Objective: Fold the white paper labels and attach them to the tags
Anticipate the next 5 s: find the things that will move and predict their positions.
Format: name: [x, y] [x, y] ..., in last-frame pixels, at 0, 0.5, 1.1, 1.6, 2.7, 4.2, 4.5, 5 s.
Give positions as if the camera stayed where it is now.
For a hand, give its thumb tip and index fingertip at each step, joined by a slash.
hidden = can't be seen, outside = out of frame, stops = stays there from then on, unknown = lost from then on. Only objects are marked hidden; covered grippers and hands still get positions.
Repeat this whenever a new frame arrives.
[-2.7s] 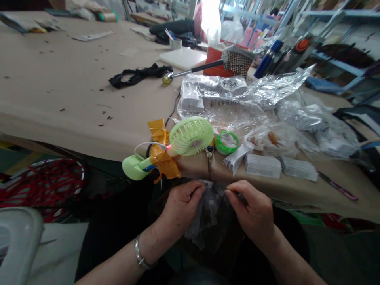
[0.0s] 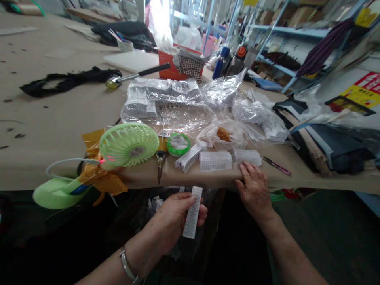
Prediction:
white paper label: [192, 212] [194, 211] [181, 212] [184, 217] [179, 236] [160, 199] [159, 195] [160, 191]
white paper label: [246, 160] [224, 185] [179, 213] hidden hidden hidden hidden hidden
left hand: [198, 197]/[201, 200] [200, 197]/[203, 200] [189, 196]/[187, 198] [190, 200]/[196, 204] [193, 218]/[193, 228] [160, 201]/[166, 205] [155, 194]/[162, 199] [155, 190]/[162, 195]
right hand: [236, 179]/[240, 164] [227, 200]/[222, 197] [188, 221]/[178, 225] [200, 207]/[199, 199] [185, 224]/[180, 213] [165, 197]/[166, 200] [163, 191]/[164, 194] [164, 187]/[164, 192]

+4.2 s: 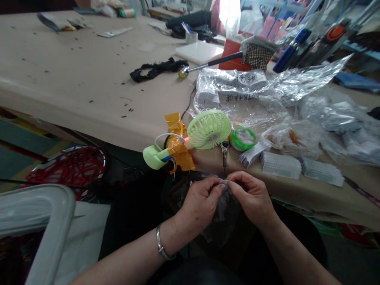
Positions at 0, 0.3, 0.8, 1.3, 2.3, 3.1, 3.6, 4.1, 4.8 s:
white paper label: [224, 184] [224, 180] [224, 176] [224, 186] hidden hidden hidden hidden hidden
white paper label: hidden hidden hidden hidden [250, 191] [255, 201] [255, 205] [253, 211] [254, 212]
white paper label: hidden hidden hidden hidden hidden [276, 184] [255, 205] hidden hidden
white paper label: hidden hidden hidden hidden hidden hidden hidden [326, 169] [316, 187]
left hand: [225, 186]/[229, 191] [222, 178]/[227, 184] [221, 174]/[225, 181] [222, 183]/[226, 189] [257, 181]/[260, 185] [261, 188]/[270, 194] [270, 194]/[274, 199] [262, 198]/[264, 204] [261, 199]/[267, 204]
right hand: [229, 183]/[228, 186] [228, 178]/[227, 181] [229, 175]/[228, 179] [237, 184]/[236, 184] [262, 206]/[256, 203] [280, 191]/[275, 189] [261, 212]/[254, 212] [303, 188]/[318, 171] [317, 205]/[319, 201]

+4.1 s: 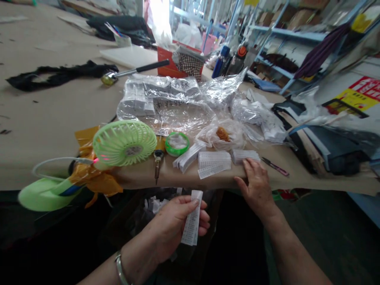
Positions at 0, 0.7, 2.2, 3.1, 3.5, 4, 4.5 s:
white paper label: [192, 218] [193, 219] [181, 220] [183, 246] [175, 230] [174, 231] [165, 225]
white paper label: [246, 158] [236, 177] hidden hidden hidden hidden hidden
left hand: [199, 201]/[203, 206] [198, 202]/[204, 205] [191, 204]/[195, 205] [195, 225]/[198, 235] [188, 214]/[190, 221] [187, 214]/[188, 220] [175, 210]/[177, 223]
right hand: [235, 178]/[242, 161] [239, 192]/[238, 189] [190, 230]/[180, 234] [196, 228]/[187, 220] [187, 216]/[183, 198] [184, 215]/[179, 201] [172, 205]/[175, 209]

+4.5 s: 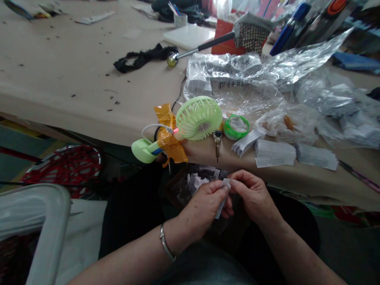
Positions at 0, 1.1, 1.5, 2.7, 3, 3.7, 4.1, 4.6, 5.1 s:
white paper label: [223, 196] [217, 169] [217, 167] hidden hidden hidden hidden hidden hidden
white paper label: hidden hidden hidden [247, 144] [246, 152] [241, 183] [246, 187] [249, 191] [245, 193]
white paper label: hidden hidden hidden hidden hidden [266, 161] [262, 178] [249, 191] hidden
left hand: [234, 187]/[235, 199] [214, 165]/[218, 170] [214, 165]/[218, 171] [219, 188]/[225, 192] [231, 185]/[234, 189] [249, 173]/[250, 176] [258, 177]/[259, 180] [259, 181]/[259, 182] [250, 182]/[251, 184]
right hand: [230, 182]/[231, 186] [222, 166]/[221, 169] [221, 167]/[220, 169] [241, 166]/[241, 157] [248, 164]/[245, 165] [268, 174]/[266, 163] [266, 185]/[261, 185] [258, 199]/[254, 194] [303, 179]/[304, 170]

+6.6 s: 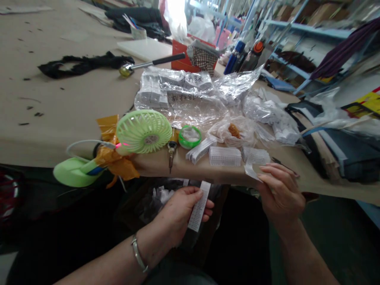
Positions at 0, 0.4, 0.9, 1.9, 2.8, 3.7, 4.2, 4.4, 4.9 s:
white paper label: [199, 206] [188, 209] [185, 206] [187, 211] [180, 236] [175, 228] [171, 222] [170, 199] [167, 185]
white paper label: [253, 173] [190, 204] hidden hidden hidden hidden hidden hidden hidden
left hand: [201, 194]/[204, 197] [203, 195]/[201, 195] [195, 192]/[194, 193] [193, 195]/[197, 201] [196, 222]/[198, 229] [193, 211]/[190, 220] [187, 206]/[185, 218] [180, 202]/[182, 212] [164, 184]/[169, 189]
right hand: [257, 179]/[255, 176] [195, 216]/[188, 219] [193, 216]/[186, 219] [194, 192]/[197, 194] [195, 221]/[184, 215] [187, 209]/[180, 196] [183, 197]/[183, 201] [176, 194]/[178, 199] [171, 183]/[172, 187]

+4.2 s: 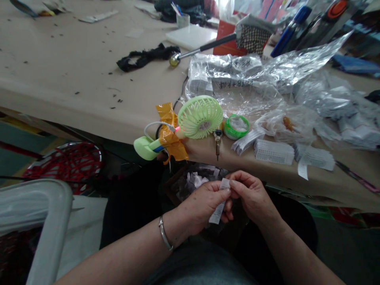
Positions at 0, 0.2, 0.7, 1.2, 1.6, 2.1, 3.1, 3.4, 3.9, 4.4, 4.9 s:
white paper label: [220, 201] [220, 180] [217, 168] [217, 165] [217, 166] hidden hidden hidden hidden hidden hidden
white paper label: [303, 166] [303, 166] [303, 166] [303, 166] [303, 166] [303, 166] [303, 166] [303, 166] [303, 166] [303, 166] [310, 171]
white paper label: hidden hidden hidden hidden hidden [246, 141] [237, 186] [238, 186] [246, 189] [240, 190] [243, 194]
white paper label: hidden hidden hidden hidden hidden hidden [271, 156] [264, 163] [248, 189] hidden hidden
left hand: [236, 190]/[234, 201] [230, 185]/[231, 194] [215, 166]/[219, 172] [214, 163]/[218, 169] [214, 165]/[218, 171] [212, 178]/[216, 178] [244, 175]/[248, 178] [247, 176]/[252, 180] [255, 178]/[260, 184] [253, 179]/[256, 184] [254, 183]/[258, 189]
right hand: [230, 182]/[229, 185] [225, 177]/[226, 182] [220, 166]/[221, 170] [221, 163]/[220, 167] [221, 167]/[220, 167] [241, 164]/[242, 151] [263, 168]/[264, 158] [269, 170]/[266, 167] [251, 198]/[246, 200] [288, 187]/[294, 174] [307, 185]/[304, 178]

